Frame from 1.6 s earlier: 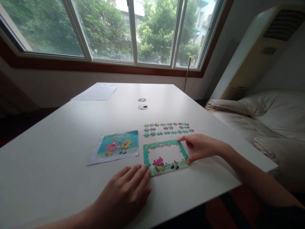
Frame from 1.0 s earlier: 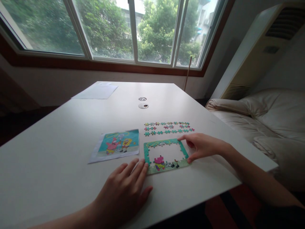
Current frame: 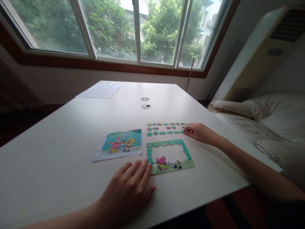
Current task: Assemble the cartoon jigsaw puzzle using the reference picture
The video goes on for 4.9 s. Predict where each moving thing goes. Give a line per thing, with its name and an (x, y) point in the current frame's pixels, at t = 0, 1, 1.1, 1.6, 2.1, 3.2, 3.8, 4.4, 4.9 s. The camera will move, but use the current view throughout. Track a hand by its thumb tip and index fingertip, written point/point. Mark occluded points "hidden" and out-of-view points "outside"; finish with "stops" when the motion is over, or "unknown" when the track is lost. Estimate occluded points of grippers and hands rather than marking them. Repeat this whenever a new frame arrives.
teal jigsaw piece: (163, 133) (161, 135) (160, 142) (155, 163) stops
left hand: (152, 185)/(151, 168) (151, 183)/(151, 167) (150, 183)/(151, 170) (150, 182)/(154, 174) (150, 183)/(154, 174) (152, 186)/(161, 177) stops
right hand: (185, 134)/(184, 135) (162, 139)/(159, 138) (162, 145)/(160, 143) (155, 162)/(153, 160) (154, 162)/(153, 160) (197, 121)/(195, 120) (196, 124)/(193, 124) (196, 131)/(193, 126) (196, 131)/(193, 126)

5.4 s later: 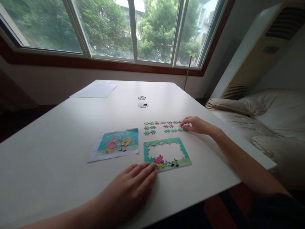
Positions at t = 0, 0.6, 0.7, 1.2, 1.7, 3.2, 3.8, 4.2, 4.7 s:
left hand: (148, 183)/(158, 176) (147, 184)/(157, 175) (147, 185)/(157, 175) (147, 184)/(157, 176) (146, 184)/(157, 176) (147, 185)/(148, 161) stops
right hand: (183, 127)/(181, 128) (180, 130)/(178, 132) (180, 129)/(179, 131) (191, 122)/(190, 123) (194, 124)/(192, 123) (186, 129)/(186, 129) (189, 132)/(188, 131) (189, 132)/(186, 131) (189, 131)/(190, 130)

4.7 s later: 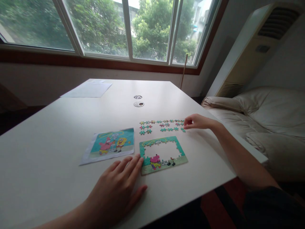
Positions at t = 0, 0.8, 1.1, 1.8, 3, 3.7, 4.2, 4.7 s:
teal jigsaw piece: (170, 130) (170, 130) (170, 130) (170, 130) (170, 130) (170, 130) (170, 129) (171, 123)
right hand: (185, 129)/(186, 129) (186, 132)/(186, 130) (184, 130)/(184, 128) (184, 129)/(185, 128) (182, 125)/(179, 126) (179, 125)/(177, 125) (172, 131)/(169, 130) (171, 123)/(170, 122)

